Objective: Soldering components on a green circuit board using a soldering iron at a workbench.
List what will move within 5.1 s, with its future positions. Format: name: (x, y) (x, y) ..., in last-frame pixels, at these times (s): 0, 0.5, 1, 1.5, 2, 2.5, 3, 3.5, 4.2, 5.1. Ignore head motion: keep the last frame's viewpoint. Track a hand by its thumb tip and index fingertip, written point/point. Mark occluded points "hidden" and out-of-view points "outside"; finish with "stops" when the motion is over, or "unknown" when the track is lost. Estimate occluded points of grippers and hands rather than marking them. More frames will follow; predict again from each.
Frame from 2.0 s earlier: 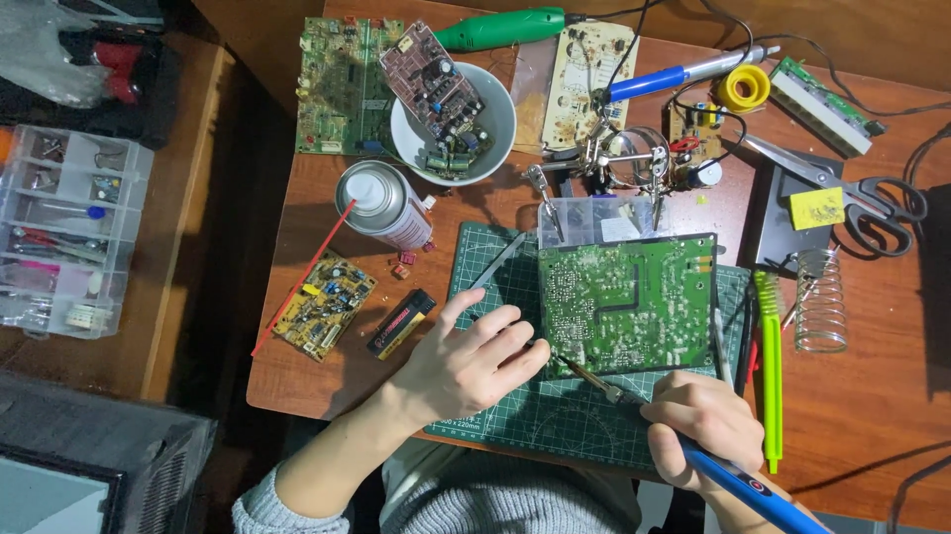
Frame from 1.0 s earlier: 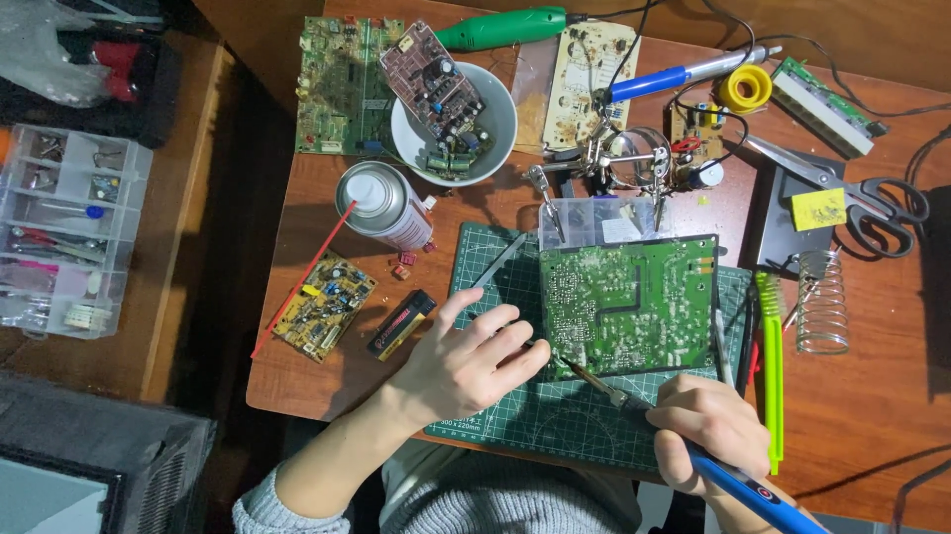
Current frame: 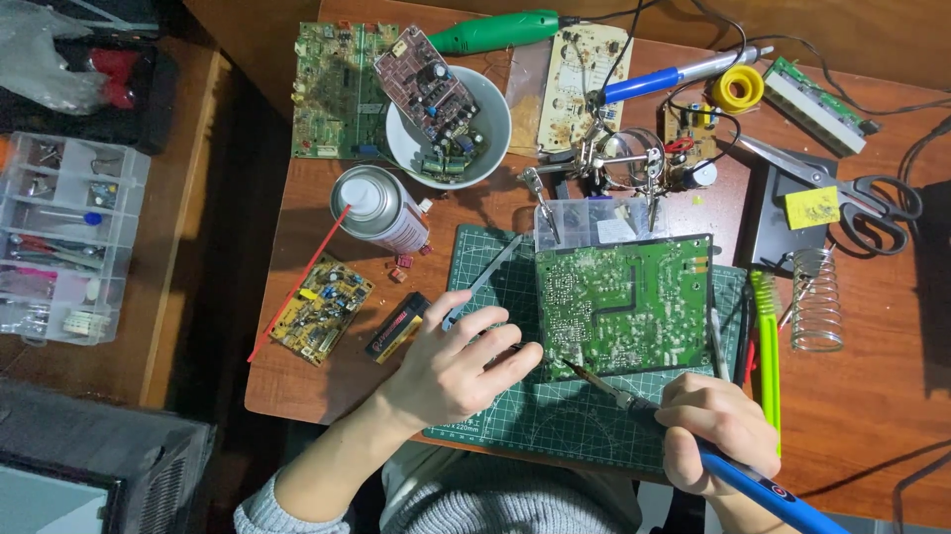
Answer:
black curved tweezers: (520, 347) (526, 353) hidden hidden hidden hidden hidden (518, 349) hidden (552, 259)
left hand: (523, 339)/(529, 350) (528, 349)/(536, 356) (520, 349)/(535, 354) (518, 348)/(535, 354) (518, 349)/(534, 353) (521, 351)/(537, 351) (520, 352)/(534, 352) (514, 349)/(532, 343) (553, 302)/(558, 291) (545, 264)/(553, 253)
right hand: (675, 428)/(663, 420) (674, 425)/(661, 418) (668, 421)/(656, 418) (662, 421)/(652, 420) (659, 428)/(647, 421) (653, 422)/(646, 419) (662, 425)/(652, 419) (664, 428)/(650, 415) (658, 420)/(648, 413) (665, 420)/(654, 416)

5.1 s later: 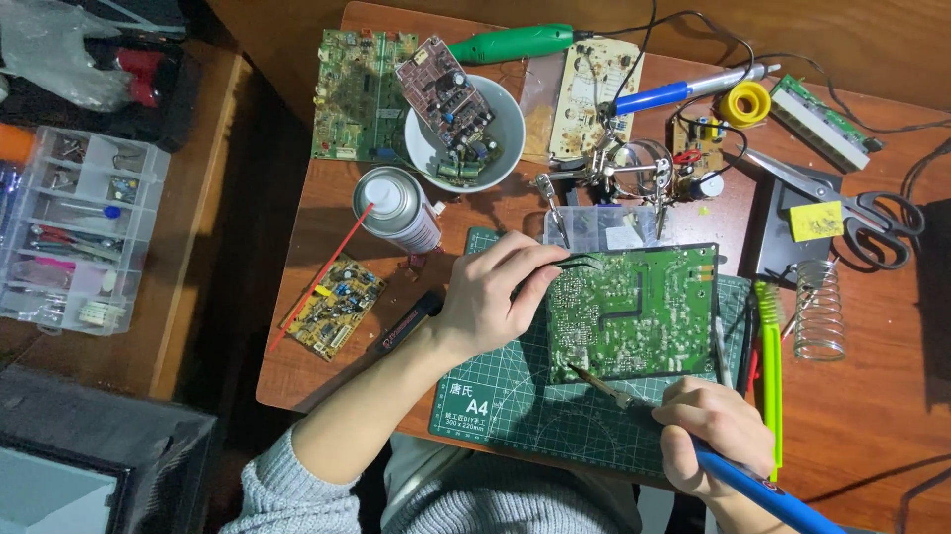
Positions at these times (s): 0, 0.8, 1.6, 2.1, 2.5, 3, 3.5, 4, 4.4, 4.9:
black curved tweezers: (562, 263) (535, 262) (498, 291) (490, 287) (492, 295) (495, 306) (518, 237) hidden hidden hidden
left hand: (554, 267)/(563, 257) (513, 283)/(531, 266) (501, 307)/(519, 298) (500, 302)/(512, 293) (494, 298)/(504, 292) (486, 308)/(494, 303) (511, 245)/(512, 231) (508, 267)/(533, 229) (511, 273)/(541, 230) (508, 278)/(542, 240)

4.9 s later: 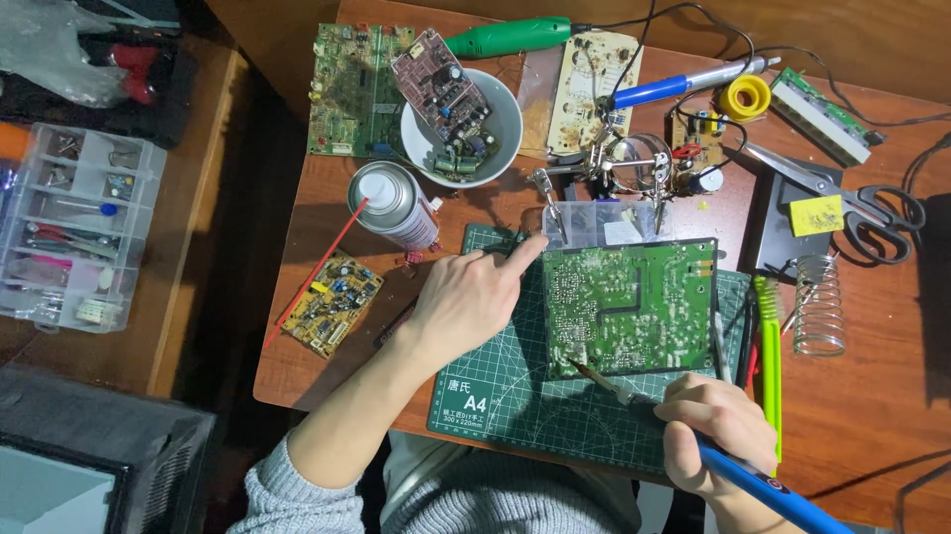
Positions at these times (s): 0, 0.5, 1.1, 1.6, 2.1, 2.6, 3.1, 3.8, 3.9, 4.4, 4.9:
left hand: (506, 274)/(540, 235) (524, 274)/(548, 239) (531, 275)/(550, 243) stops
right hand: (676, 421)/(663, 416) (667, 417)/(658, 419) (661, 422)/(651, 425) (662, 423)/(652, 423) (666, 425)/(655, 423) (665, 425)/(655, 422) (665, 428)/(654, 423) (665, 422)/(658, 418) (661, 422)/(654, 416) stops

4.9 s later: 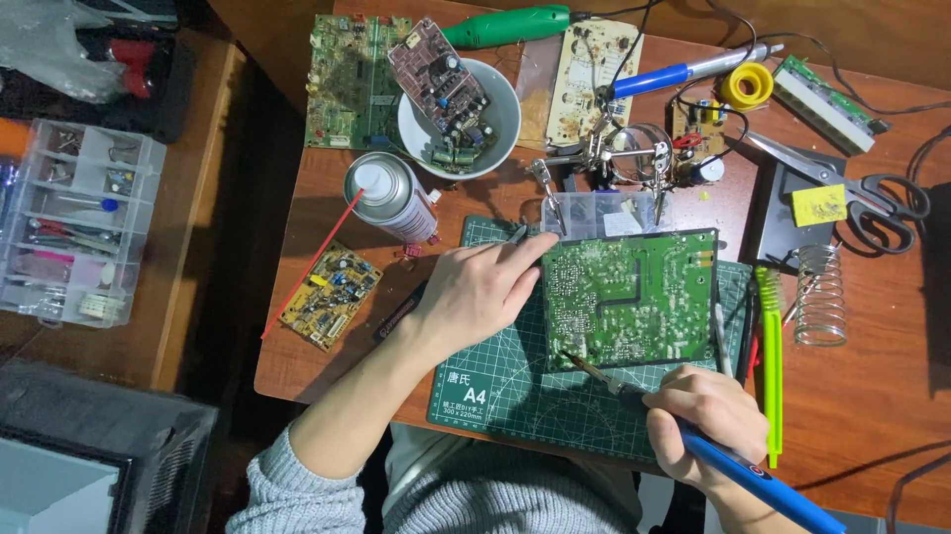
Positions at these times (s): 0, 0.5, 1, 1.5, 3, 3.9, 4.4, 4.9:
blue soldering iron with black grip: (698, 444) (705, 448) (700, 443) (707, 448) (699, 447) (695, 449) (694, 458) (682, 457)
right hand: (654, 410)/(650, 408) (662, 416)/(656, 413) (652, 412)/(647, 407) (672, 425)/(660, 408) (663, 415)/(671, 418) (660, 411)/(666, 421) (661, 424)/(664, 436) (645, 424)/(645, 429)

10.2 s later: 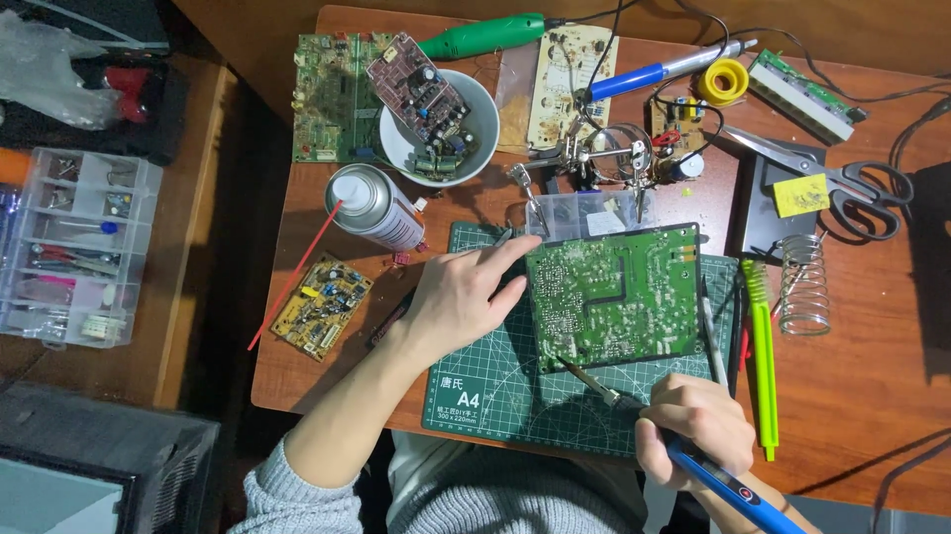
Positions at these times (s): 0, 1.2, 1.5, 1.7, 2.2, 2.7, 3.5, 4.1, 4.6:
blue soldering iron with black grip: (681, 451) (681, 449) (681, 449) (681, 450) (688, 446) (688, 438) (680, 428) stops
right hand: (642, 415)/(644, 423) (640, 414)/(641, 421) (641, 412)/(645, 420) (639, 411)/(643, 422) (646, 405)/(653, 418) (641, 396)/(650, 408) (633, 394)/(637, 401) stops

